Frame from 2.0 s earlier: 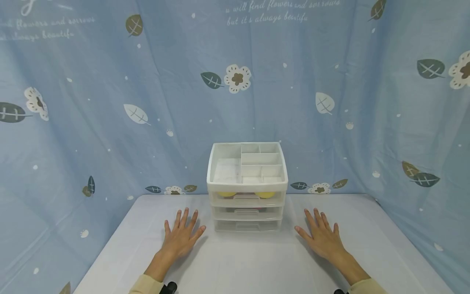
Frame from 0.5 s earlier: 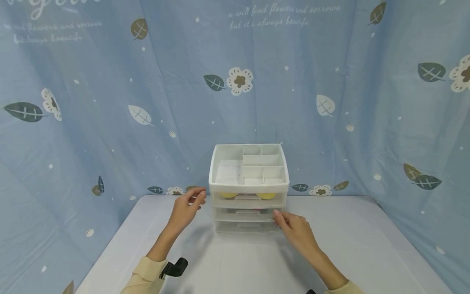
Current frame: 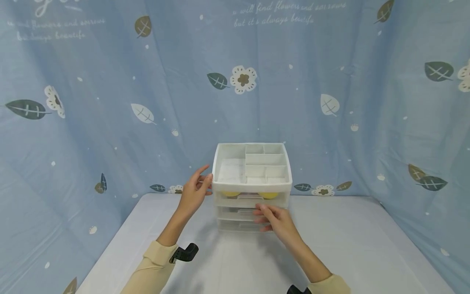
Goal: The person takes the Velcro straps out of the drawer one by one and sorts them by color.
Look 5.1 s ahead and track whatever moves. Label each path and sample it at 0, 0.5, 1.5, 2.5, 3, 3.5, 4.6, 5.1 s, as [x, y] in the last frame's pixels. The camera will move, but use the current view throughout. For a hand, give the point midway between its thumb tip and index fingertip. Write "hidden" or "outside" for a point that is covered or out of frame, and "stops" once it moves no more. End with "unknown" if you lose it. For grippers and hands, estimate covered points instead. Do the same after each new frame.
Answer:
clear plastic drawer: [251, 199] [250, 199] [251, 199] [250, 212] stops
yellow Velcro strap roll: [269, 195] [269, 195] [269, 195] [269, 195] [269, 195] [269, 195] [265, 208] [266, 208]
right hand: [257, 207] [256, 200] [257, 201] [258, 222] [258, 227] [254, 231] [258, 209] [259, 209]

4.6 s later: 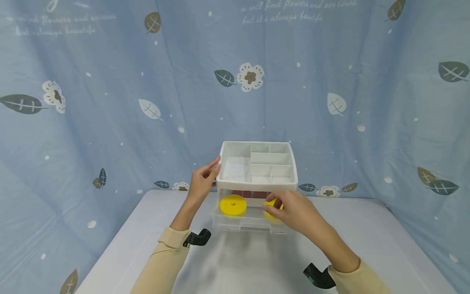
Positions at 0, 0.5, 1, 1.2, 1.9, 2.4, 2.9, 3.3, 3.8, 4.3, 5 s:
yellow Velcro strap roll: [275, 208] [274, 208] [273, 208] [273, 208] [270, 208] [270, 208] [270, 207] [271, 207] [283, 201] [305, 195] [313, 208]
right hand: [264, 209] [264, 209] [262, 210] [263, 213] [259, 214] [258, 213] [258, 210] [259, 208] [271, 200] [295, 191] [307, 206]

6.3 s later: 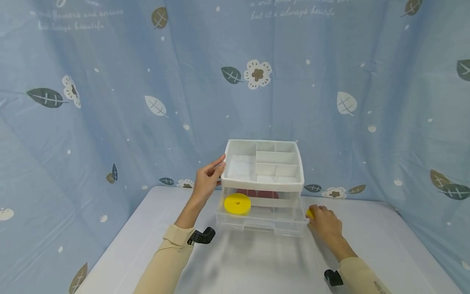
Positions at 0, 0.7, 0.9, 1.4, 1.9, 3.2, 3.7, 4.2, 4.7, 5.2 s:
right hand: [310, 216] [311, 217] [312, 218] [312, 217] [311, 217] [307, 221] [300, 213] [301, 208] [290, 203] [276, 203]

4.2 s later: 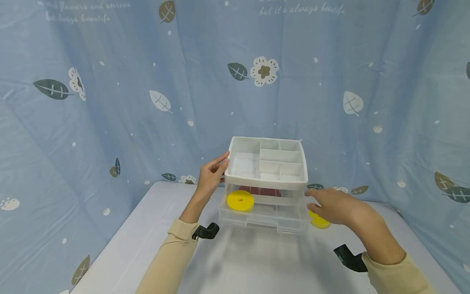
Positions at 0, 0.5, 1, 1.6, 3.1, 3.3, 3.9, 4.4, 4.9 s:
right hand: [305, 207] [294, 202] [280, 201] [265, 203] [234, 209] stops

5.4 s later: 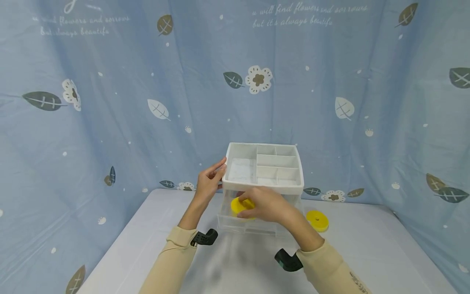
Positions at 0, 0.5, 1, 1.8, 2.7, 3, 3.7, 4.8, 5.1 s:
yellow Velcro strap roll: [243, 207] [249, 207] [263, 205] [293, 203] [331, 206] [337, 215] [340, 226] stops
right hand: [236, 211] [239, 211] [255, 208] [287, 205] [326, 207] [334, 213] [337, 225] stops

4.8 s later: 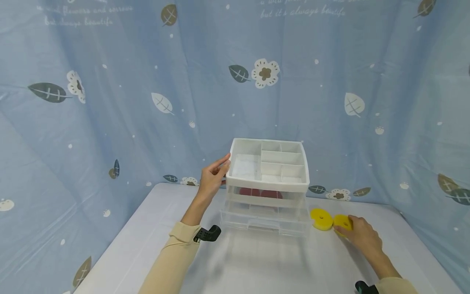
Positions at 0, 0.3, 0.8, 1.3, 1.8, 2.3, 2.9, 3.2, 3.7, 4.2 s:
right hand: [344, 226] [344, 225] [332, 202] [315, 197] [294, 209] [269, 233] [264, 232] [266, 231] [266, 228] [264, 223]

